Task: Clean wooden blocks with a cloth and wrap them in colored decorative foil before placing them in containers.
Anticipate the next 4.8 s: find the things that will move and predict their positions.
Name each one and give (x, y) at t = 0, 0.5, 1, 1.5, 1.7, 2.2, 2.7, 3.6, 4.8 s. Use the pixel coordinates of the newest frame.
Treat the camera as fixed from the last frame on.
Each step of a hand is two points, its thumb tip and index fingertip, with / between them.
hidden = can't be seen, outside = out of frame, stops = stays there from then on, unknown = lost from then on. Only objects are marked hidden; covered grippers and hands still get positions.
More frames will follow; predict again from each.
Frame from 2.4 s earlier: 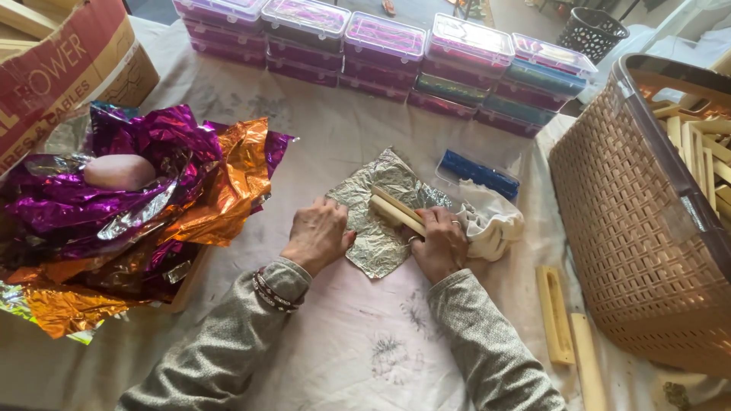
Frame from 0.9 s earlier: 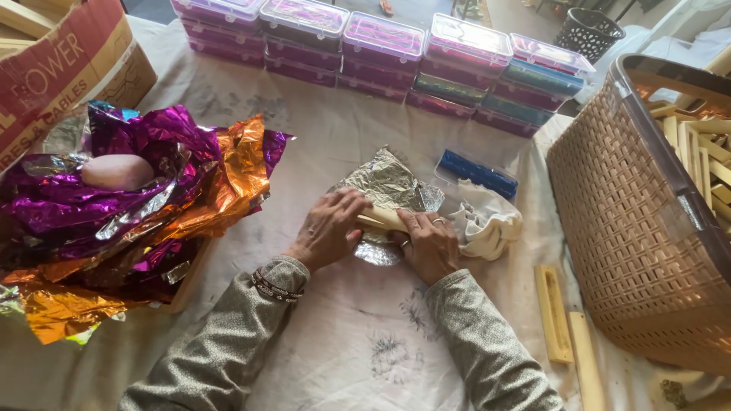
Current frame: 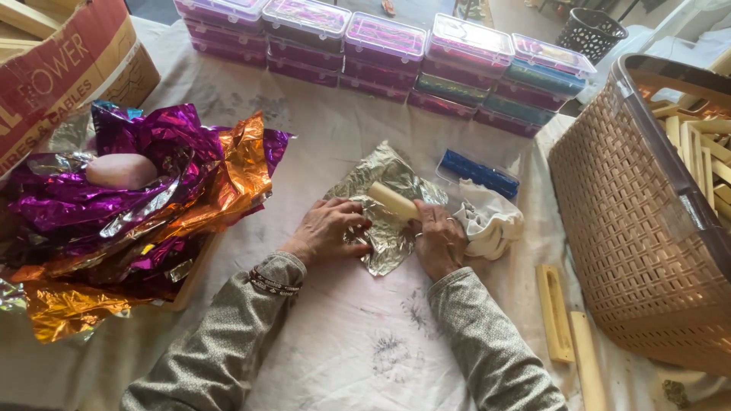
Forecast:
orange and silver foil sheet: (377, 205) (384, 191) (381, 204) (378, 187) (380, 186) (384, 187) (376, 191) (382, 193) (374, 202)
grooved wooden block: (397, 203) (390, 202) (398, 199) (378, 222) (383, 221) (384, 221) (379, 222) (384, 221) (377, 222)
left hand: (368, 249)/(367, 226) (359, 222)/(352, 195) (365, 236)/(358, 181) (363, 236)/(373, 200) (368, 251)/(369, 218) (358, 219)/(359, 215) (358, 210)/(369, 200) (366, 230)/(376, 212) (354, 213)/(353, 204)
right hand: (409, 222)/(416, 202) (410, 219)/(416, 196) (418, 218)/(423, 199) (389, 237)/(389, 214) (394, 233)/(392, 212) (389, 236)/(395, 213) (402, 222)/(402, 215) (401, 233)/(401, 211) (404, 218)/(407, 213)

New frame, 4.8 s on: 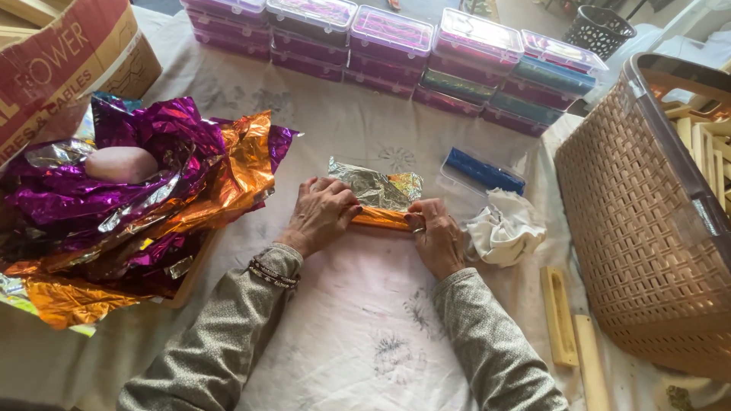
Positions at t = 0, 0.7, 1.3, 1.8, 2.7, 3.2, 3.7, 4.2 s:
orange and silver foil sheet: (378, 199) (379, 201) (380, 205) (380, 205) (384, 213) stops

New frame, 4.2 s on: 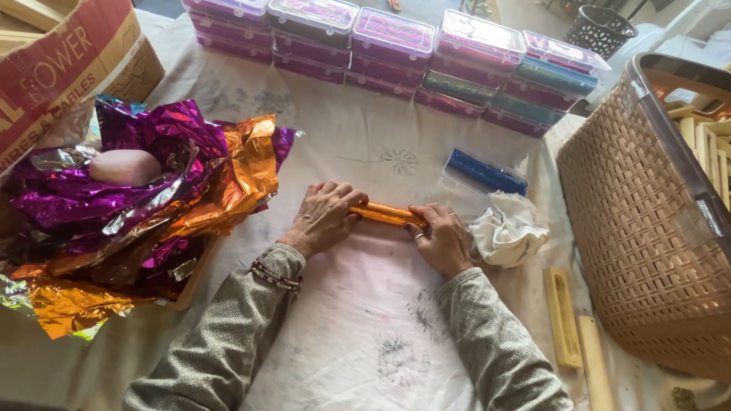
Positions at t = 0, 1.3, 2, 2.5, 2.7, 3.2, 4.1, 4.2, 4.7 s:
orange and silver foil sheet: (385, 213) (385, 212) (393, 210) (403, 217) (411, 227) (393, 217) (435, 175) (467, 164) (479, 178)
grooved wooden block: (385, 213) (385, 212) (393, 211) (403, 219) (411, 228) (393, 217) (435, 175) (467, 164) (479, 178)
left hand: (358, 216)/(363, 200) (360, 223)/(360, 197) (361, 215)/(366, 195) (369, 218)/(381, 202) (370, 221)/(390, 211) (367, 218)/(373, 198) (368, 213)/(371, 179) (367, 213)/(371, 181) (363, 214)/(371, 185)
right hand: (408, 227)/(412, 207) (416, 224)/(418, 205) (466, 207)/(472, 204) (461, 203)/(472, 191) (456, 206)/(464, 188) (424, 226)/(423, 220) (468, 204)/(474, 183) (499, 196)/(508, 176) (520, 196)/(513, 179)

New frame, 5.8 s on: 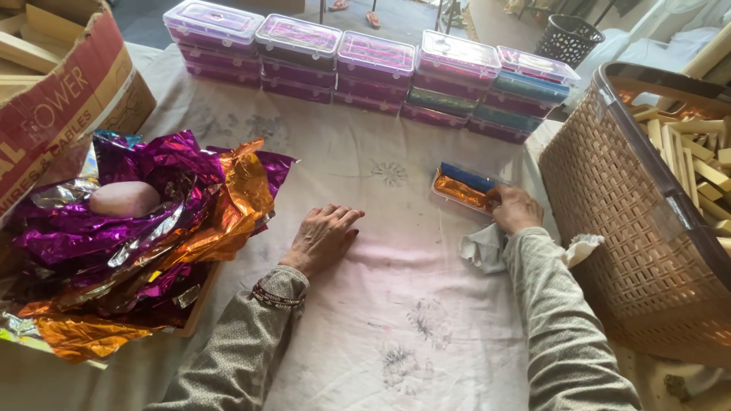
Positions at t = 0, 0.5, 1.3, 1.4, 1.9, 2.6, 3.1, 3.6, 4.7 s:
orange and silver foil sheet: (461, 192) (456, 188) (476, 194) stops
grooved wooden block: (461, 192) (456, 188) (476, 194) stops
right hand: (491, 210)/(487, 198) (469, 192)/(472, 190) (717, 232)/(706, 213) (726, 270)/(703, 243) (698, 286)/(700, 256) outside/(725, 251) outside outside unknown

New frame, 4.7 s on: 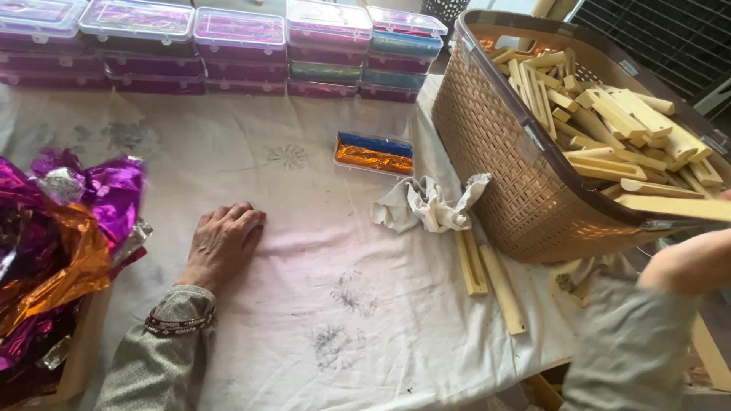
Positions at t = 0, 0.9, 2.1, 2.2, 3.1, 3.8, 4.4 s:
white cloth: (431, 205) (431, 205) (431, 205) (431, 205) (414, 209) (405, 186) (290, 220)
grooved wooden block: (471, 261) (446, 273) (276, 246) (276, 246) hidden (217, 203) (144, 221)
grooved wooden block: hidden (440, 264) (314, 252) (314, 252) (257, 193) (271, 206) (270, 206)
left hand: (259, 229)/(259, 218) (260, 227)/(259, 217) (254, 221)/(257, 211) (255, 221)/(258, 211) (250, 208)/(235, 203) (263, 215)/(255, 198) (279, 247)/(276, 225)

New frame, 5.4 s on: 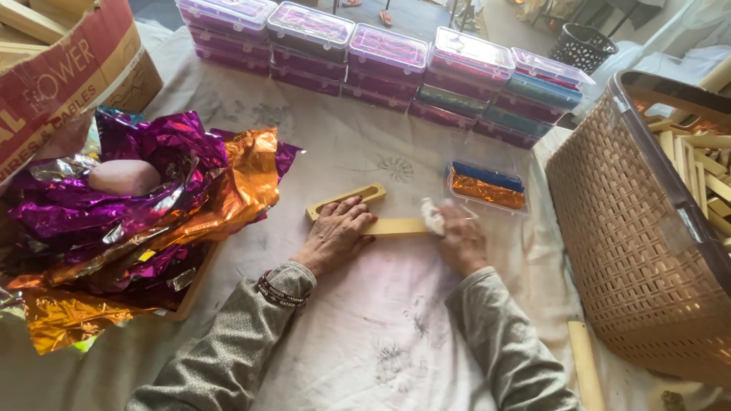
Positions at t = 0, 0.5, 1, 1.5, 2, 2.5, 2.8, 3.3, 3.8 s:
white cloth: (434, 217) (417, 221) (386, 234) (419, 221) (433, 215) (426, 215) (389, 228) (424, 211) (437, 213)
grooved wooden block: (395, 227) (384, 221) (383, 215) (381, 210) (389, 226) (393, 233) (392, 233) (392, 233) (391, 217)
left hand: (373, 241)/(373, 218) (372, 227)/(363, 221) (364, 225)/(364, 222) (372, 231)/(358, 207) (379, 245)/(370, 221) (384, 246)/(369, 233) (372, 230)/(370, 223) (383, 255)/(370, 228) (375, 230)/(361, 211)
right hand: (442, 227)/(434, 207) (419, 227)/(410, 211) (397, 244)/(385, 228) (431, 234)/(430, 212) (436, 230)/(435, 210) (438, 233)/(434, 210) (405, 245)/(398, 222) (427, 227)/(431, 209) (436, 231)/(439, 208)

